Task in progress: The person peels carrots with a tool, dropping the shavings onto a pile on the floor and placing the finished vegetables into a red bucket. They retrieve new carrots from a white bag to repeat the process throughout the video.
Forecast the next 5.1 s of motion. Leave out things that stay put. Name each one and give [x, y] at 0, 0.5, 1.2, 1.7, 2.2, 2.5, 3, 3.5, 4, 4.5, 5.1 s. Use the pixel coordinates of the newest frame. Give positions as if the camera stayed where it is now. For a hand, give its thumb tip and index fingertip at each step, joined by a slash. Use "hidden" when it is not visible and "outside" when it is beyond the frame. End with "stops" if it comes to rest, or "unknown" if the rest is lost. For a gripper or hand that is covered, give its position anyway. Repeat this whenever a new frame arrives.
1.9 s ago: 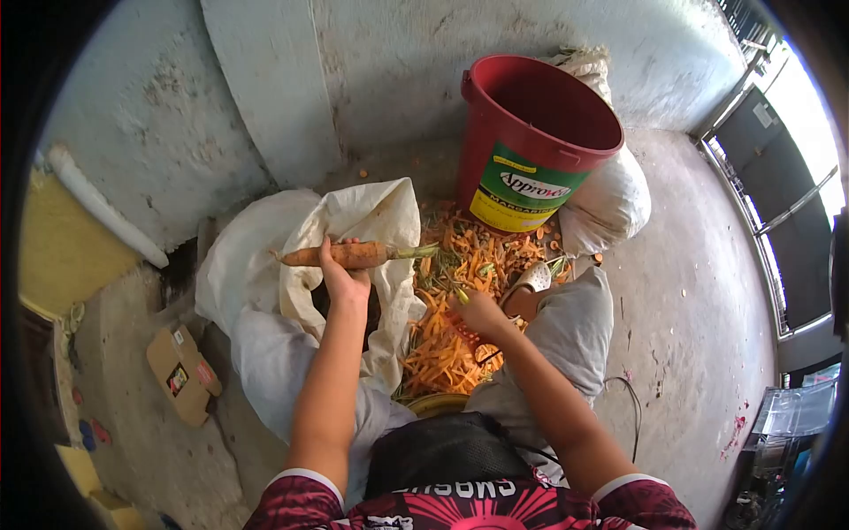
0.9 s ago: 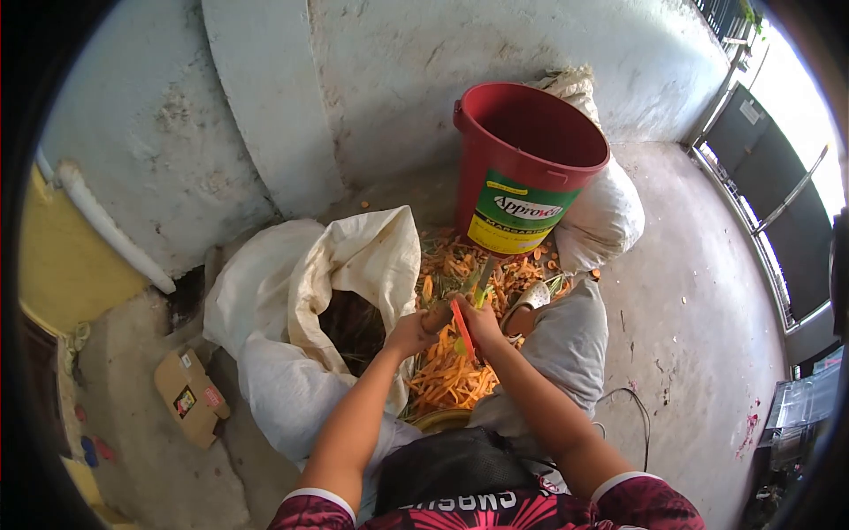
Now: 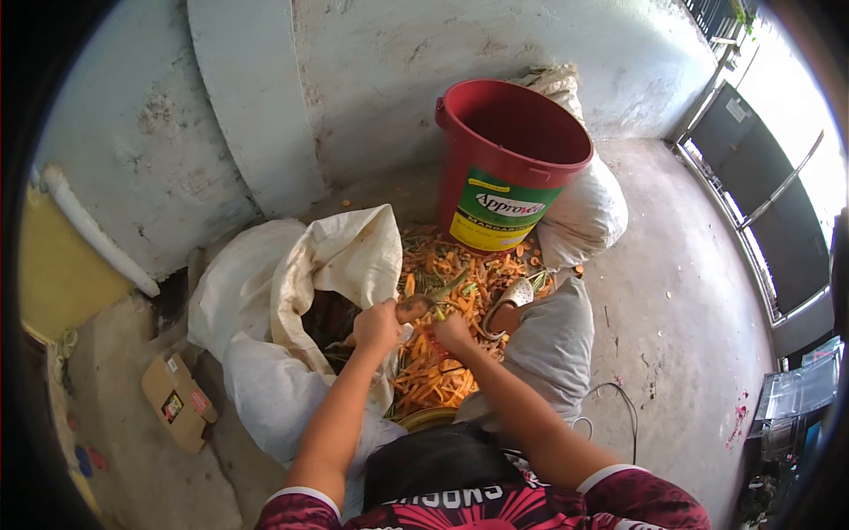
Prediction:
large carrot: [395, 317] [365, 300] [377, 303] [383, 310] [397, 318] [387, 310] [396, 307] [384, 300] [381, 301] [384, 303] [387, 308]
yellow-handled knife: [439, 314] [436, 314] [432, 313] [431, 312] [439, 311] [437, 314] [441, 308] [430, 299] stops
orange plastic peeler: [439, 346] [454, 371] [431, 343] [430, 343] [434, 339] [434, 344] [432, 335] stops
left hand: [397, 324]/[392, 314] [374, 291]/[372, 299] [378, 314]/[369, 304] [386, 319]/[378, 307] [403, 327]/[394, 318] [392, 315]/[390, 304] [399, 314]/[394, 300] [386, 308]/[378, 293] [383, 310]/[379, 295] [385, 311]/[380, 299] [387, 317]/[384, 307]
right hand: [433, 318]/[437, 331] [445, 349]/[452, 359] [424, 312]/[429, 322] [422, 313]/[428, 319] [430, 314]/[435, 326] [428, 319]/[434, 329] [431, 309]/[434, 312] [431, 297]/[419, 310] [435, 295]/[421, 307] [436, 297]/[421, 315] [436, 300]/[426, 322]

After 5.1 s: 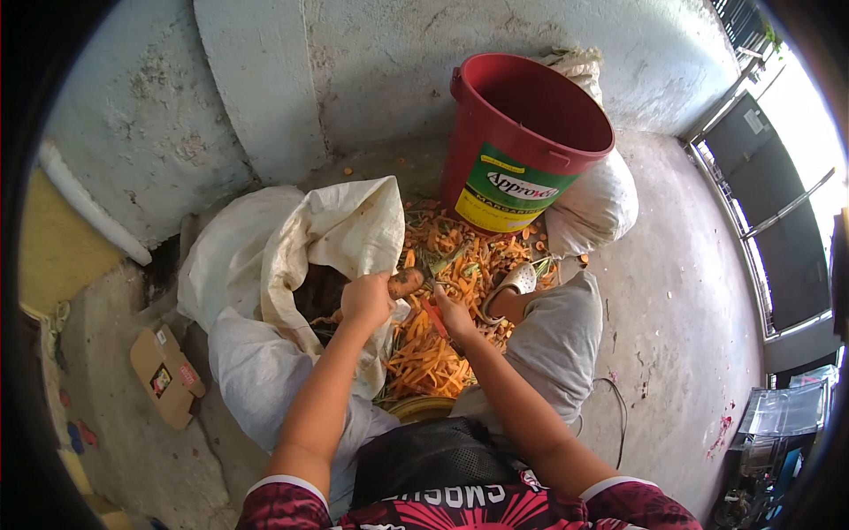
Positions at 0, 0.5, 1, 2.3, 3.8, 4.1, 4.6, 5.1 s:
large carrot: [385, 291] [377, 289] [372, 287] [379, 295] [380, 298] [380, 302] [378, 320] [379, 295]
left hand: [385, 301]/[382, 290] [383, 288]/[385, 281] [381, 287]/[384, 279] [379, 302]/[381, 290] [376, 308]/[374, 293] [380, 312]/[376, 302] [388, 332]/[385, 329] [373, 305]/[373, 288]
right hand: [439, 285]/[426, 307] [434, 291]/[422, 310] [439, 288]/[427, 315] [436, 293]/[422, 317] [428, 292]/[416, 316] [427, 293]/[418, 317] [424, 293]/[417, 318] [424, 289]/[410, 314]

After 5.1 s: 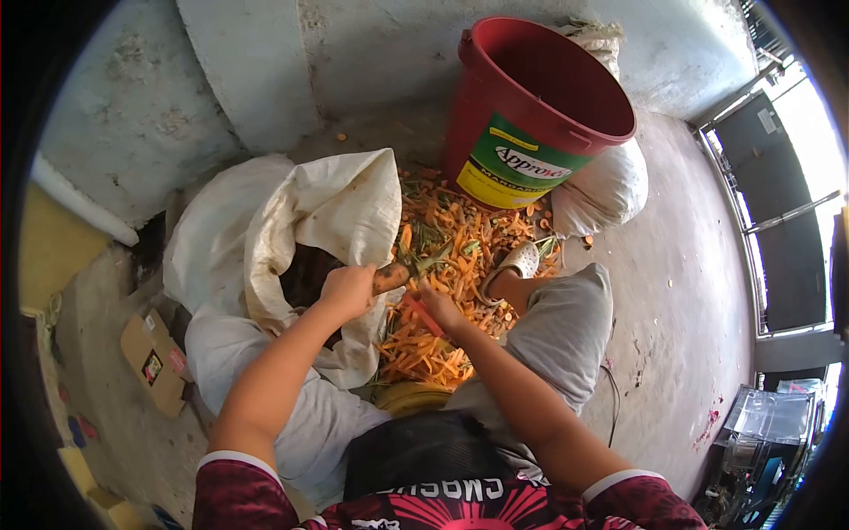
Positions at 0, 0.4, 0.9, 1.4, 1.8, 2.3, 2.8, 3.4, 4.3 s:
large carrot: [371, 285] [366, 273] [372, 276] [380, 297] [388, 299] [384, 290] [390, 297] [451, 214] [519, 90]
yellow-handled knife: [421, 278] [425, 280] [430, 280] [430, 294] [436, 292] [433, 296] [435, 293] [504, 223] [571, 123]
orange plastic peeler: [423, 315] [418, 308] [415, 310] [420, 321] [424, 322] [423, 324] [430, 326] [484, 253] [551, 142]
left hand: [365, 296]/[365, 277] [368, 283]/[364, 258] [377, 293]/[375, 264] [377, 310]/[382, 280] [389, 315]/[390, 285] [389, 309]/[390, 280] [386, 313]/[389, 285] [451, 235]/[453, 200] [525, 99]/[527, 89]
right hand: [422, 279]/[406, 305] [408, 281]/[410, 290] [416, 275]/[417, 287] [421, 294]/[422, 302] [424, 287]/[423, 301] [423, 289]/[423, 308] [422, 292]/[426, 311] [492, 225]/[484, 235] [554, 129]/[555, 145]

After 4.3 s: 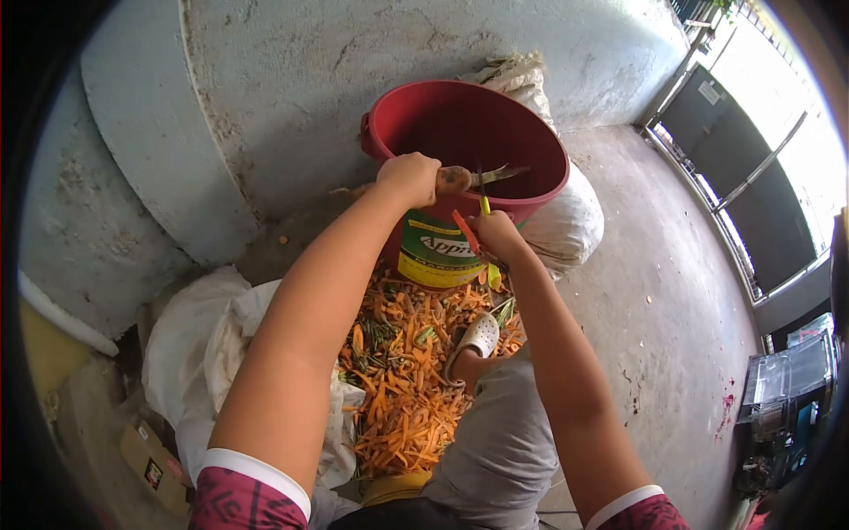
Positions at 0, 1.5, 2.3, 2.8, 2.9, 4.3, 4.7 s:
right hand: [466, 214]/[471, 233] [462, 223]/[463, 237] [462, 233]/[454, 240] stops

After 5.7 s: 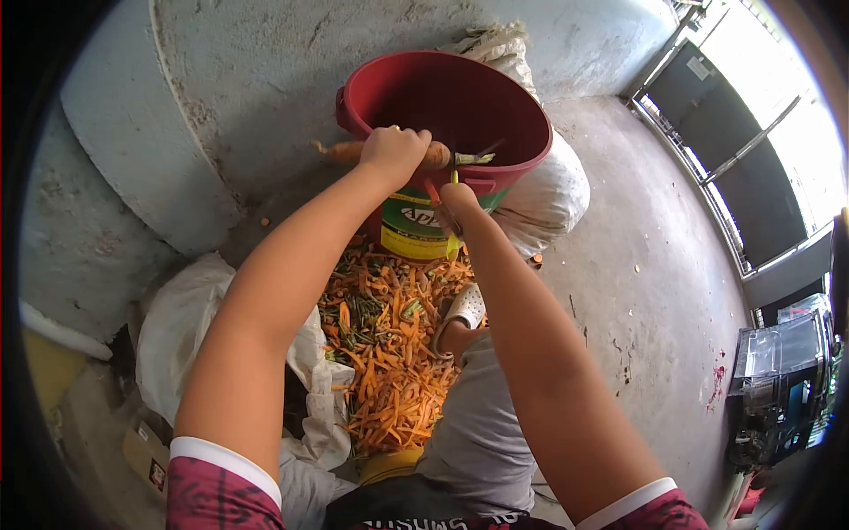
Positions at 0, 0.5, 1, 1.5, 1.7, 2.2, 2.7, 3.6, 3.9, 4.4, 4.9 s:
large carrot: [391, 155] [394, 154] [388, 148] [405, 157] [392, 160] [277, 362] [269, 454] [333, 445] [342, 442] [323, 425] [328, 438]
yellow-handled knife: [454, 175] [452, 176] [450, 174] [441, 171] [442, 179] [408, 312] [385, 375] [344, 422] [412, 296] [393, 371] [355, 417]
orange plastic peeler: [434, 195] [434, 200] [431, 196] [420, 191] [416, 200] [390, 353] [373, 409] [321, 430] [389, 313] [357, 376] [326, 422]
left hand: [405, 158]/[415, 141] [394, 166]/[399, 153] [404, 162]/[409, 138] [400, 179]/[405, 162] [396, 190]/[394, 165] [310, 387]/[288, 342] [235, 451]/[241, 408] [310, 417]/[336, 417] [326, 434]/[354, 437] [311, 411]/[333, 410] [308, 412]/[334, 419]
right hand: [436, 200]/[433, 210] [436, 199]/[434, 209] [433, 192]/[430, 202] [427, 189]/[423, 200] [420, 197]/[423, 209] [388, 326]/[391, 342] [365, 384]/[366, 396] [326, 421]/[337, 402] [399, 299]/[412, 291] [367, 367]/[369, 354] [331, 411]/[335, 395]

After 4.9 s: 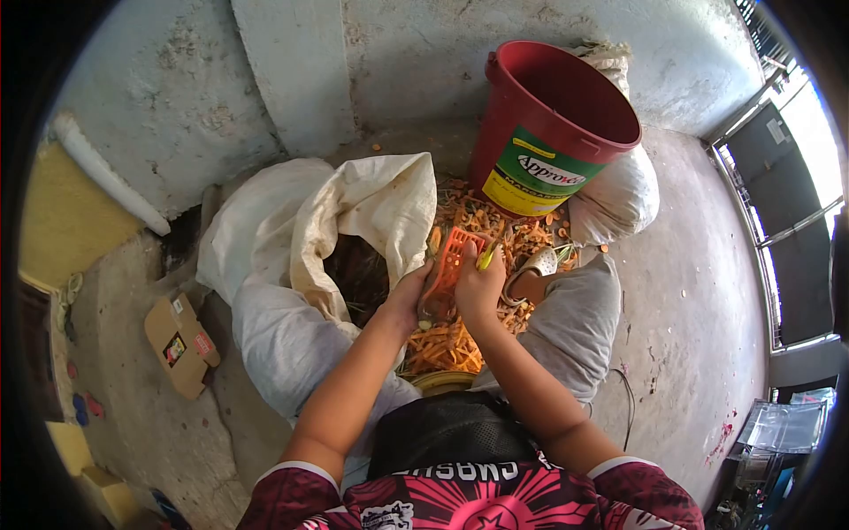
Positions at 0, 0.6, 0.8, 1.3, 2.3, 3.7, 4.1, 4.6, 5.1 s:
large carrot: [438, 289] [451, 289] [438, 284] [439, 287] [451, 270] [449, 298] [438, 275] [435, 294] [436, 280]
yellow-handled knife: [487, 256] [574, 207] [502, 232] [471, 238] [572, 233] [505, 216] [522, 214] [477, 237] [502, 218]
orange plastic peeler: [458, 257] [551, 206] [467, 237] [447, 250] [543, 236] [480, 222] [487, 218] [451, 244] [469, 219]
left hand: [431, 259]/[452, 270] [443, 271]/[461, 283] [434, 261]/[454, 268] [438, 256]/[453, 263] [435, 250]/[445, 259] [447, 277]/[462, 288] [431, 256]/[453, 267] [436, 262]/[453, 276] [433, 246]/[455, 261]
right hand: [471, 243]/[474, 235] [565, 199]/[565, 201] [484, 220]/[482, 219] [462, 240]/[472, 223] [557, 222]/[551, 224] [491, 212]/[505, 200] [499, 204]/[501, 200] [467, 234]/[477, 219] [482, 209]/[486, 202]

